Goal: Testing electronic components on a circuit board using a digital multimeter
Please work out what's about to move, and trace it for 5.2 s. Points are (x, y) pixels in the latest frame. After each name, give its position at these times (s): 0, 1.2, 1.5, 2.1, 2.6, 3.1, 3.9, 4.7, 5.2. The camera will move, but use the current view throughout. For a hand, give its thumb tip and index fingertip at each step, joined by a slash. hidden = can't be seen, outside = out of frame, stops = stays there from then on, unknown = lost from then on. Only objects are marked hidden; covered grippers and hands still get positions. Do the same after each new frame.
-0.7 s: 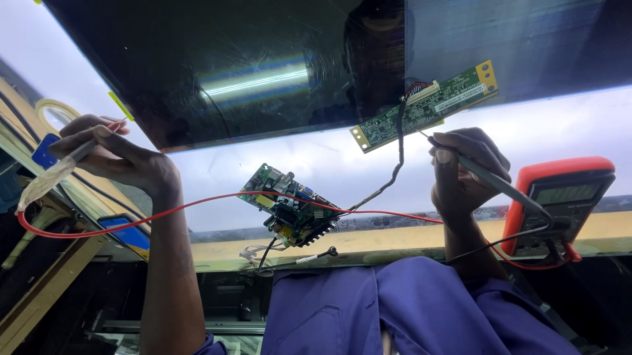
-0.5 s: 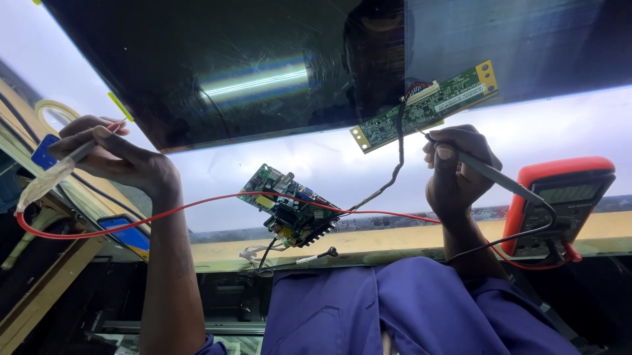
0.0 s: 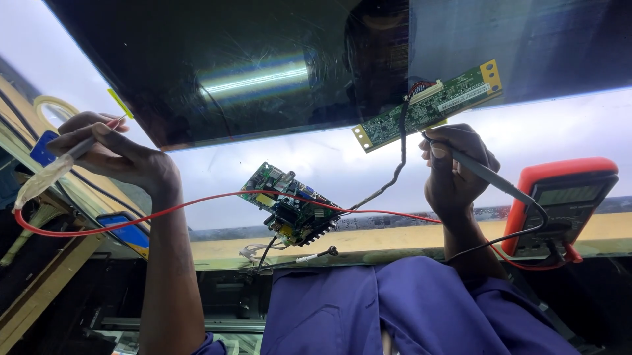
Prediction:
left hand: (99, 128)/(99, 128) (96, 127)/(103, 129) (97, 129)/(101, 129) (97, 128)/(101, 128) (96, 127)/(100, 128) (99, 129)/(93, 126) (99, 130)/(84, 127) (95, 127)/(95, 126) (96, 128)/(100, 128)

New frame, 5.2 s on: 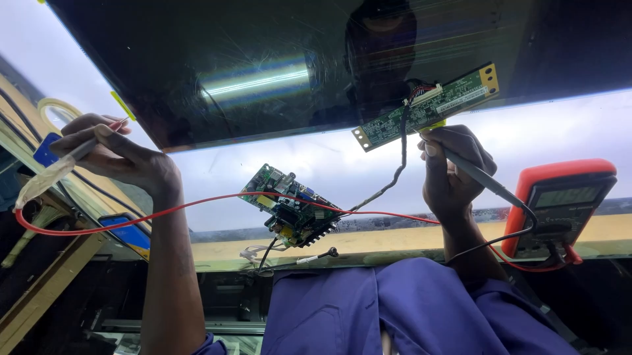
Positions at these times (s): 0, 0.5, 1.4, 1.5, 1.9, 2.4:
left hand: (100, 129)/(104, 130) (99, 130)/(49, 144) (102, 125)/(111, 125) (105, 123)/(112, 124) (104, 125)/(110, 126) (103, 127)/(99, 123)

